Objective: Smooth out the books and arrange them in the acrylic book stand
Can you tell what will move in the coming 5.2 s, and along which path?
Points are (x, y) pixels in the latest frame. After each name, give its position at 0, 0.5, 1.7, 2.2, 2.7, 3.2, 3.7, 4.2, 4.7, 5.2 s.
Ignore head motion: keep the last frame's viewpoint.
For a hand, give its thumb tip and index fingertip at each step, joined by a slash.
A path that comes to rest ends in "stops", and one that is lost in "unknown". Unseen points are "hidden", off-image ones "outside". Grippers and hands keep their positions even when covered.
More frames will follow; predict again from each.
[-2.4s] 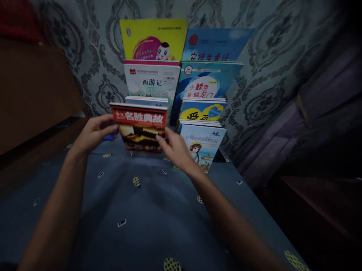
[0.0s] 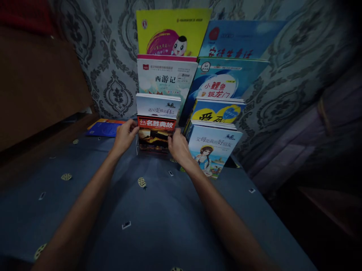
left hand: (139, 127)/(137, 129) (138, 127)/(141, 124) (140, 128)/(140, 127) (141, 126)/(139, 124) (144, 126)/(139, 116) (143, 126)/(139, 111) (144, 127)/(140, 112) (142, 128)/(138, 118) (141, 128)/(138, 127) (141, 129)/(139, 125)
right hand: (171, 137)/(170, 134) (170, 137)/(168, 135) (171, 136)/(168, 132) (170, 134)/(170, 123) (167, 129)/(174, 118) (171, 131)/(174, 114) (168, 131)/(177, 109) (167, 130)/(181, 109) (172, 132)/(177, 112) (171, 131)/(171, 117)

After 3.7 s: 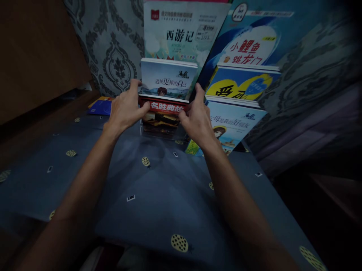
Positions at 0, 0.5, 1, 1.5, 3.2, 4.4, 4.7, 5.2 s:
red and black book: (162, 117) (161, 114) (161, 113) (161, 110) (160, 121) stops
thin blue booklet: (101, 108) (101, 108) (101, 108) (101, 108) (108, 115) (141, 173) (136, 172) (143, 172)
left hand: (149, 102)/(144, 83) (147, 103)/(142, 91) (145, 103)/(143, 103) (146, 105)/(143, 100) (111, 123)/(116, 120) (126, 158)/(128, 152) stops
right hand: (177, 107)/(190, 80) (176, 107)/(195, 80) (182, 108)/(190, 83) (181, 106)/(182, 90) (130, 231)/(107, 237) (156, 173)/(155, 160) (144, 174)/(143, 161) (155, 193)/(160, 165)

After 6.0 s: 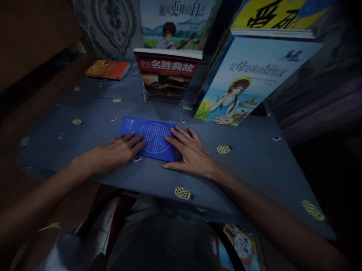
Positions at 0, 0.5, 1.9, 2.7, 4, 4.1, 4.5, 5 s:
thin blue booklet: (148, 139) (155, 133) (162, 150) (163, 148) (154, 101) (152, 95) (157, 85) (163, 92)
left hand: (127, 151)/(146, 144) (126, 133)/(130, 131) (166, 145)/(162, 136) (169, 133)/(160, 130) (137, 105)/(131, 107) (137, 103)/(132, 106) (138, 88)/(133, 93) (151, 107)/(147, 110)
right hand: (162, 167)/(163, 137) (181, 138)/(176, 140) (192, 190)/(184, 171) (195, 175)/(188, 164) (176, 109)/(179, 121) (176, 106)/(178, 117) (180, 86)/(181, 95) (185, 97)/(189, 107)

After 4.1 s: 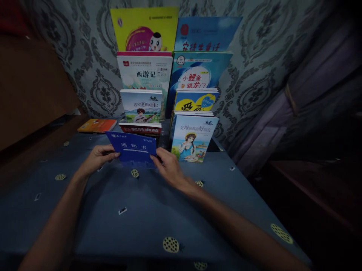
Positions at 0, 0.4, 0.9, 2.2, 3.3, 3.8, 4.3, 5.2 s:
thin blue booklet: (134, 150) (137, 143) (141, 146) (142, 138) (143, 137) stops
left hand: (122, 156)/(118, 158) (123, 146)/(119, 148) (133, 157)/(131, 159) (127, 137)/(128, 137) (128, 134)/(126, 135) (125, 137)/(126, 138) (125, 138)/(126, 140) (126, 136)/(129, 135)
right hand: (151, 156)/(154, 164) (152, 144)/(153, 149) (156, 150)/(160, 157) (161, 134)/(153, 134) (160, 136)/(157, 141) (161, 136)/(160, 140) (161, 137)/(157, 140) (160, 136)/(157, 134)

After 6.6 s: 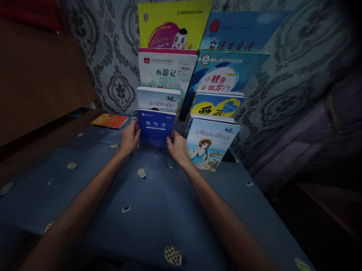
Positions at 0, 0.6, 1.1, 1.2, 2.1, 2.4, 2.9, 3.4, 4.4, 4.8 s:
thin blue booklet: (156, 129) (156, 128) (155, 130) (155, 130) (154, 136) stops
left hand: (139, 130)/(141, 126) (139, 129)/(140, 126) (139, 129)/(139, 125) (140, 128)/(140, 125) (120, 136)/(122, 129) (113, 132)/(111, 126) (119, 129)/(119, 127) (119, 130)/(121, 127) (115, 130)/(117, 125) (120, 131)/(118, 127)
right hand: (168, 137)/(167, 131) (168, 137)/(167, 134) (168, 137)/(167, 133) (168, 137)/(167, 133) (168, 151)/(170, 139) (159, 177)/(153, 171) (160, 175)/(153, 176) (160, 175)/(153, 176) stops

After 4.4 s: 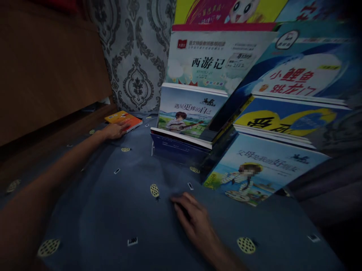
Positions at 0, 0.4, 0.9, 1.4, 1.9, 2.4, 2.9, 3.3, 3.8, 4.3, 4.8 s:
orange and yellow book: (124, 121) (123, 120) (119, 127) (124, 150) (128, 164) (161, 237) (172, 251) (163, 247) (168, 255) (161, 261) outside
left hand: (127, 131)/(130, 125) (132, 132)/(130, 126) (117, 140)/(124, 129) (128, 138)/(124, 131) (125, 145)/(122, 140) (146, 186)/(141, 175) (156, 198)/(162, 187) (152, 197)/(154, 181) (151, 224)/(157, 204) outside/(164, 248) (161, 247)/(159, 226)
right hand: (177, 204)/(167, 203) (177, 205)/(168, 205) (175, 204)/(167, 205) (174, 205)/(166, 204) (173, 205)/(166, 203) (172, 210)/(165, 206) (159, 227)/(156, 200) (173, 236)/(174, 203) (172, 240)/(175, 207) (177, 242)/(175, 213) (218, 265)/(183, 225)

